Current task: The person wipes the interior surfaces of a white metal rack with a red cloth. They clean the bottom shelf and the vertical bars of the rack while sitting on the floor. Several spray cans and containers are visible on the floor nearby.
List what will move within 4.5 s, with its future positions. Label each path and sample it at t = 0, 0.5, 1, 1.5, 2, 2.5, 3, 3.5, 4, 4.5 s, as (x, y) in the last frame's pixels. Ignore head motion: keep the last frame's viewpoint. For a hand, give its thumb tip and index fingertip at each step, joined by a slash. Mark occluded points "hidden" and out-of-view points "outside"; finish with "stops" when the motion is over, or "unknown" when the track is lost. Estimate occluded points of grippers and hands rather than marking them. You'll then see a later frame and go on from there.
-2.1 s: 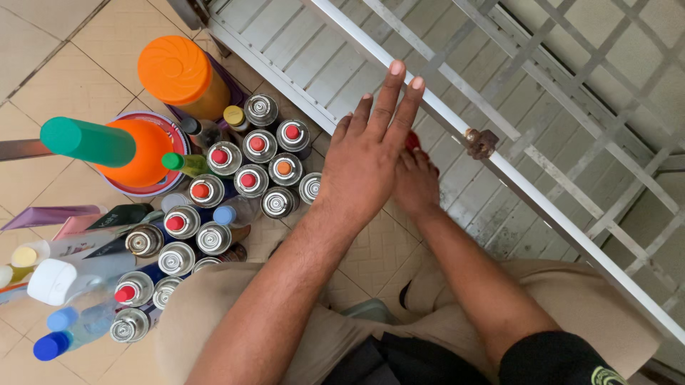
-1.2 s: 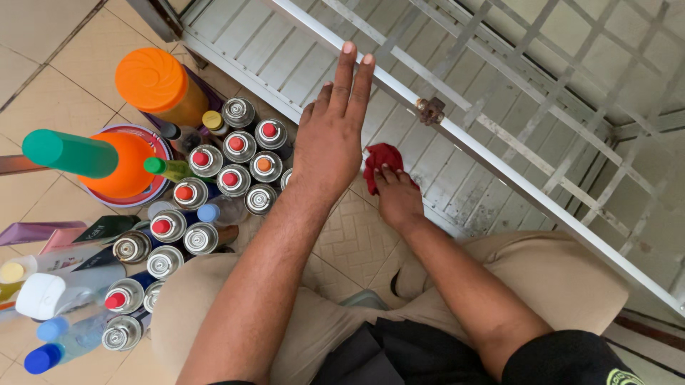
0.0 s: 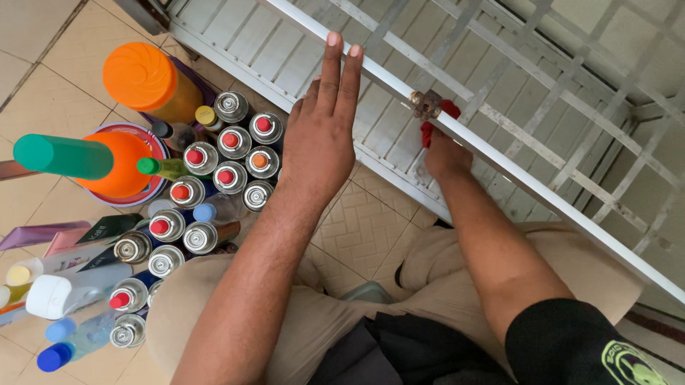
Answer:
red cloth: (441, 115) (430, 138) (401, 165) (383, 151) (306, 109) (277, 79) (253, 64) (290, 88) (356, 134) (386, 151)
left hand: (327, 122)/(349, 48) (330, 123)/(352, 49) (329, 121)/(343, 48) (344, 116)/(353, 55) (348, 119)/(354, 64) (353, 120)/(362, 66) (349, 107)/(352, 58) (335, 113)/(364, 57) (301, 102)/(320, 32) (264, 95)/(267, 27)
right hand: (437, 143)/(438, 113) (425, 167)/(426, 136) (399, 197)/(394, 166) (334, 157)/(340, 130) (312, 135)/(297, 110) (285, 108)/(265, 84) (267, 93)/(234, 73) (301, 121)/(282, 99) (367, 165)/(339, 144) (391, 181)/(371, 156)

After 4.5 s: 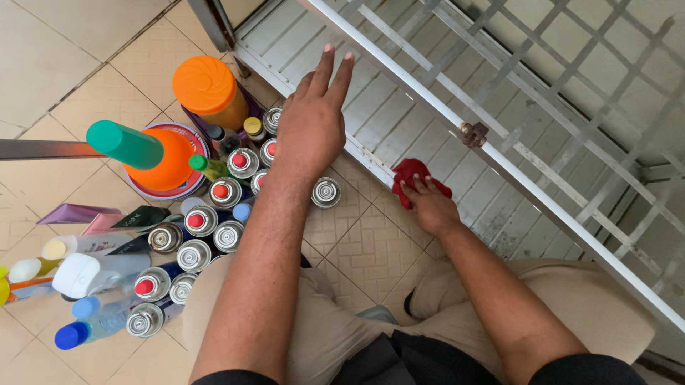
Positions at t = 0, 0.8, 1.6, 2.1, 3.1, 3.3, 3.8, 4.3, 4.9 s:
red cloth: (414, 178) (372, 114) (390, 156) (401, 171) (353, 112) (362, 125) (411, 178) (384, 149) (375, 107)
left hand: (328, 111)/(346, 55) (311, 162)/(310, 134) (305, 167)/(306, 135) (309, 167)/(306, 135) (322, 183)/(308, 130) (323, 183)/(308, 128) (323, 184)/(306, 130) (313, 166)/(308, 129) (313, 167)/(308, 133)
right hand: (416, 206)/(400, 180) (373, 143)/(354, 117) (390, 185)/(378, 158) (404, 201)/(389, 174) (353, 143)/(338, 114) (363, 156)/(347, 128) (414, 208)/(398, 183) (388, 178)/(373, 152) (380, 133)/(365, 107)

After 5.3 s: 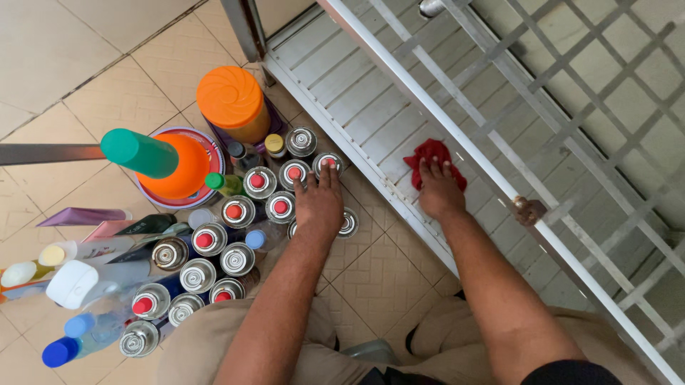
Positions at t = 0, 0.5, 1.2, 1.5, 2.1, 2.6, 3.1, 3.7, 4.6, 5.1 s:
red cloth: (432, 158) (424, 215) (411, 171) (415, 145) (446, 158) (427, 206) (425, 193) (436, 147) (438, 170) (432, 202)
left hand: (331, 201)/(331, 164) (340, 215)/(330, 163) (335, 202)/(333, 162) (332, 198)/(332, 163) (336, 207)/(332, 162) (332, 203)/(330, 163) (335, 204)/(332, 161) (338, 206)/(334, 161) (340, 213)/(333, 162) (341, 211)/(332, 161)
right hand: (424, 186)/(421, 155) (422, 244)/(414, 212) (407, 198)/(397, 169) (410, 171)/(401, 141) (436, 182)/(439, 151) (412, 236)/(416, 204) (411, 219)/(413, 188) (425, 169)/(426, 141) (420, 195)/(428, 164) (409, 233)/(422, 198)

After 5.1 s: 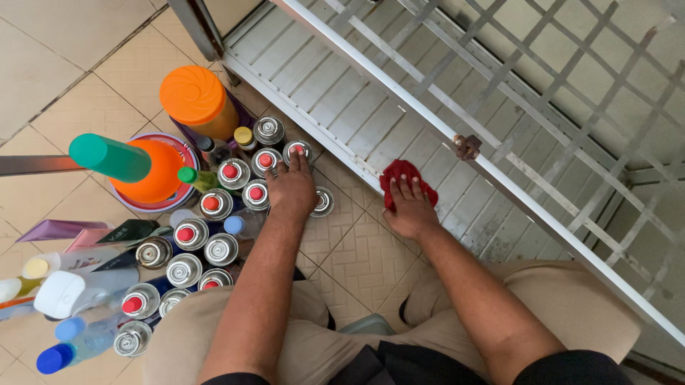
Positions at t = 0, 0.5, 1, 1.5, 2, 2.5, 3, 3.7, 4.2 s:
red cloth: (402, 179) (416, 149) (418, 128) (419, 155) (399, 186) (376, 159) (373, 128) (411, 133) (413, 180)
left hand: (314, 197)/(298, 149) (310, 191)/(301, 148) (310, 191)/(301, 149) (311, 193)/(300, 148) (306, 190)/(298, 152) (307, 186)/(302, 148) stops
right hand: (384, 211)/(393, 176) (396, 172)/(406, 144) (407, 147)/(421, 120) (392, 184)/(409, 150) (377, 228)/(387, 184) (359, 202)/(364, 158) (356, 157)/(360, 125) (391, 151)/(407, 120) (382, 208)/(404, 175)

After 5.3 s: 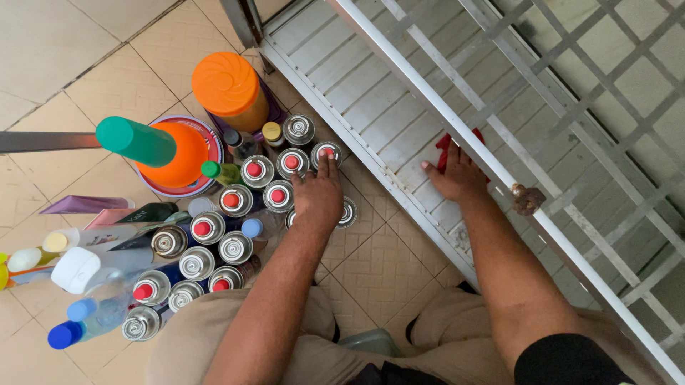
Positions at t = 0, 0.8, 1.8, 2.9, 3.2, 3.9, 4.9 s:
red cloth: (458, 148) (415, 192) (400, 179) (309, 35) (284, 44) (290, 44) (371, 99)
left hand: (329, 192)/(328, 154) (330, 192)/(326, 153) (316, 156)/(292, 123) (304, 134)/(290, 110) stops
right hand: (421, 162)/(457, 135) (381, 229)/(404, 187) (389, 204)/(385, 175) (310, 60)/(305, 35) (287, 69)/(278, 45) (286, 74)/(287, 53) (361, 123)/(361, 103)

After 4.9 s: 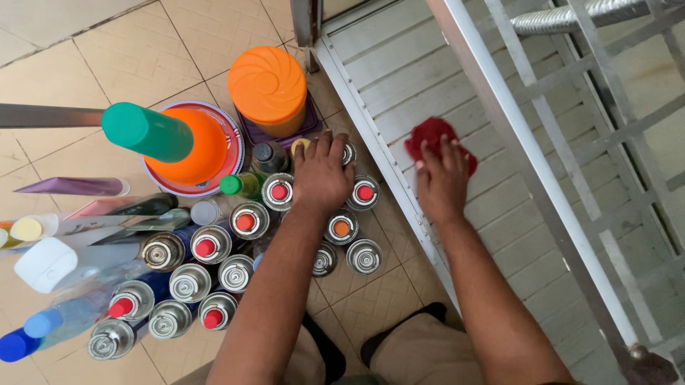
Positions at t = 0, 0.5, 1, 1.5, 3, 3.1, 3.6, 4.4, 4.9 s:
red cloth: (437, 141) (428, 125) (396, 111) (395, 116) (411, 170) (412, 170) (462, 136) (443, 143) (459, 133)
right hand: (419, 163)/(423, 141) (405, 144)/(412, 120) (383, 134)/(385, 110) (380, 135)/(387, 123) (402, 188)/(399, 177) (404, 187)/(400, 176) (446, 143)/(451, 130) (427, 159)/(434, 137) (445, 149)/(452, 127)

